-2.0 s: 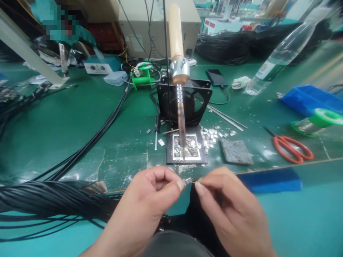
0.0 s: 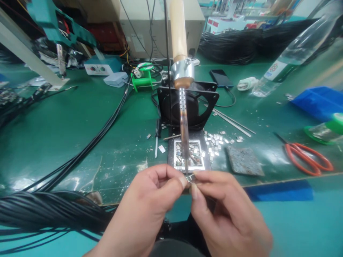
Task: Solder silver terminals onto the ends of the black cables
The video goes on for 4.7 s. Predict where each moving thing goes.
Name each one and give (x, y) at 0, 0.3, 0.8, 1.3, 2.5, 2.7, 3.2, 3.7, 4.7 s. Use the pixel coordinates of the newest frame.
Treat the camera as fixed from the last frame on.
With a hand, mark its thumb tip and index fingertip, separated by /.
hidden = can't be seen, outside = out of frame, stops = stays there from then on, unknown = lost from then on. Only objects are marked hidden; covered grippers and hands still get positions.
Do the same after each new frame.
black cable with silver terminal: (189, 179) (189, 178) (188, 177) (189, 177) (188, 175) (189, 175) (189, 175) (189, 174) (191, 197)
left hand: (188, 178)/(186, 189) (188, 177)/(186, 187) (187, 177)/(185, 187) (187, 178)/(186, 188) (188, 175)/(183, 187) (189, 178)/(183, 188) (187, 179)/(183, 189) (189, 175)/(183, 189) (188, 198)/(187, 212)
right hand: (198, 188)/(196, 194) (198, 185)/(195, 190) (197, 185)/(194, 191) (197, 186)/(195, 192) (199, 183)/(194, 189) (199, 182)/(195, 188) (198, 181)/(194, 187) (197, 182)/(193, 188) (202, 205)/(200, 212)

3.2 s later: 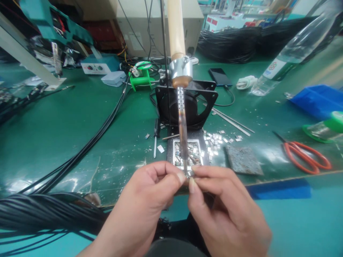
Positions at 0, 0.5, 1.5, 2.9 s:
black cable with silver terminal: (188, 175) (188, 174) (190, 197) (194, 246)
left hand: (186, 179)/(181, 189) (188, 176)/(182, 189) (187, 198)/(186, 212) (180, 245)/(185, 238)
right hand: (197, 181)/(193, 187) (196, 182)/(192, 189) (201, 205)/(198, 212) (261, 195)/(254, 194)

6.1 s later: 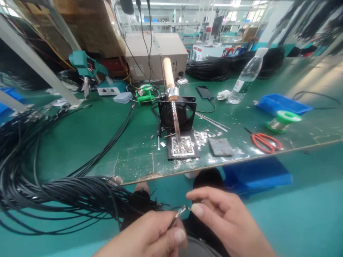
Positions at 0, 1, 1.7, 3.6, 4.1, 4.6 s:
black cable with silver terminal: (180, 213) (189, 206) (190, 202) (186, 181) (184, 172) (184, 163)
left hand: (189, 228)/outside (187, 202)/(180, 225) (192, 207)/(191, 210) (183, 179)/(184, 189) (181, 169)/(179, 182) (180, 162)/(178, 172)
right hand: (189, 203)/(184, 202) (192, 191)/(203, 212) (194, 195)/(198, 213) unknown

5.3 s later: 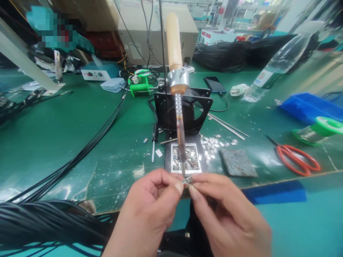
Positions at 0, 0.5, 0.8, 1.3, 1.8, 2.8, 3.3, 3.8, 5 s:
left hand: (183, 181)/(178, 195) (184, 178)/(178, 193) (183, 179)/(178, 192) (182, 178)/(178, 192) (181, 176)/(178, 191) (181, 177)/(180, 189) (181, 175)/(180, 189) (181, 175)/(180, 187) (188, 179)/(183, 186)
right hand: (197, 190)/(192, 194) (197, 189)/(192, 194) (195, 188)/(192, 192) (195, 189)/(191, 192) (195, 187)/(191, 191) (193, 172)/(190, 187) (191, 170)/(189, 188) stops

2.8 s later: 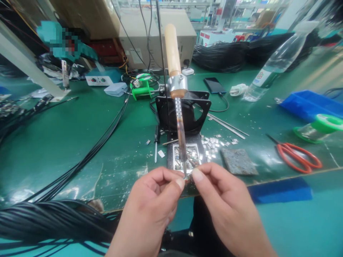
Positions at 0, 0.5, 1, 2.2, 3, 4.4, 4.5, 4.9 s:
left hand: (183, 175)/(182, 187) (183, 174)/(182, 187) (183, 174)/(182, 185) (190, 177)/(185, 184) (189, 178)/(185, 183) (193, 178)/(184, 183) stops

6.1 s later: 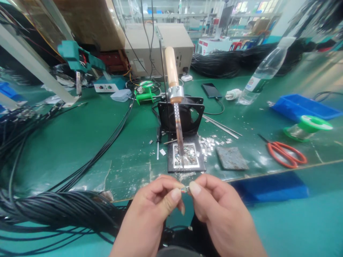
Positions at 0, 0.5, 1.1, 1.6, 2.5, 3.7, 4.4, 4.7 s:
left hand: (185, 187)/(189, 195) (175, 201)/(181, 196) (175, 199)/(181, 197) (176, 198)/(184, 197) (180, 198)/(185, 198) (180, 199)/(186, 204) (179, 198)/(185, 202) (179, 188)/(186, 190)
right hand: (189, 181)/(196, 204) (189, 192)/(187, 207) (187, 201)/(181, 208) (185, 199)/(180, 208) (188, 189)/(186, 204) (189, 187)/(191, 207) (191, 187)/(192, 203) (188, 177)/(192, 193)

